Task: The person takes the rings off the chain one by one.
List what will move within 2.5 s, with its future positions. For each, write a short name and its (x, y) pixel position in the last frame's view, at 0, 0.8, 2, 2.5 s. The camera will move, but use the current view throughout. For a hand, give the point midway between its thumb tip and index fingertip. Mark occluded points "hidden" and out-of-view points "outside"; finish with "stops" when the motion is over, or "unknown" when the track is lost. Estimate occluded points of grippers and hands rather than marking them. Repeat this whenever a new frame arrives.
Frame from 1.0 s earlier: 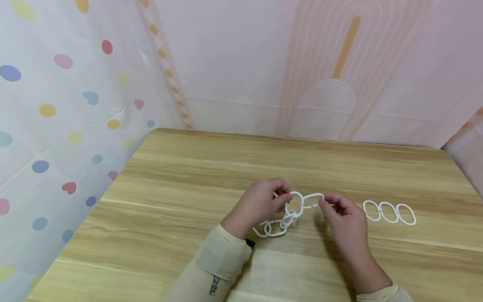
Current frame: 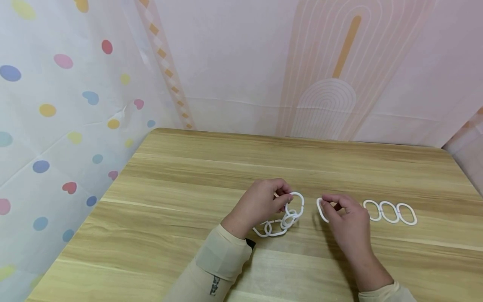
white oval plastic ring: (324, 210) (333, 209) (348, 205) (351, 205)
right hand: (310, 199) (321, 198) (337, 195) (340, 196)

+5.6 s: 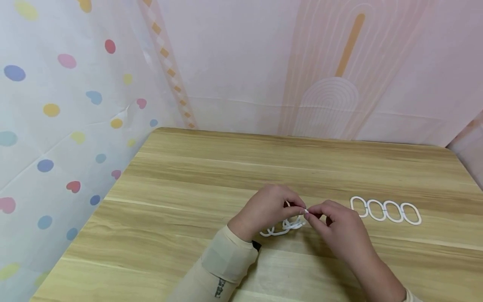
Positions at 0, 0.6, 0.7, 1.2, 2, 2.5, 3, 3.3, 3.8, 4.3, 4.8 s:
white oval plastic ring: hidden (299, 216) (301, 216) (305, 211) (315, 202) (317, 199) (317, 199) (316, 200) (313, 201) stops

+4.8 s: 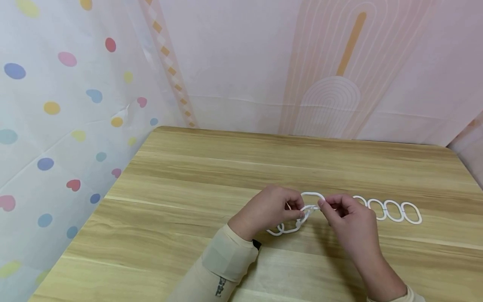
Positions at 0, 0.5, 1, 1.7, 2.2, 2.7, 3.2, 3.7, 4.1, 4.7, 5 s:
white plastic ring chain: (293, 222) (294, 223) (295, 224) (299, 230) stops
white oval plastic ring: (312, 200) (311, 201) (312, 201) (310, 201) (311, 201) (318, 203) (322, 209) (323, 209) (327, 208) (333, 208) (334, 208)
right hand: (310, 203) (309, 203) (309, 203) (308, 203) (310, 201) (314, 197) (315, 197) (314, 196) (316, 196) (322, 196) (324, 197)

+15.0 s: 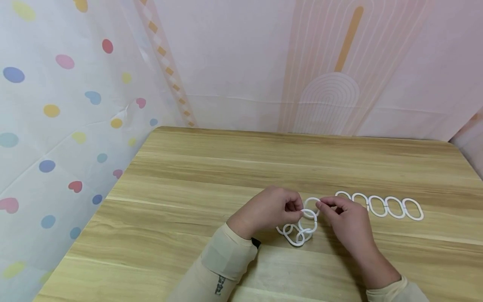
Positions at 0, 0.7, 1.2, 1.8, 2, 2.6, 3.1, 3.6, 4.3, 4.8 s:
white oval plastic ring: (312, 208) (321, 205) (325, 202) stops
right hand: (305, 202) (314, 199) (317, 194) (317, 195) (318, 195) (320, 194) (319, 191) (313, 195) (299, 210) (295, 220)

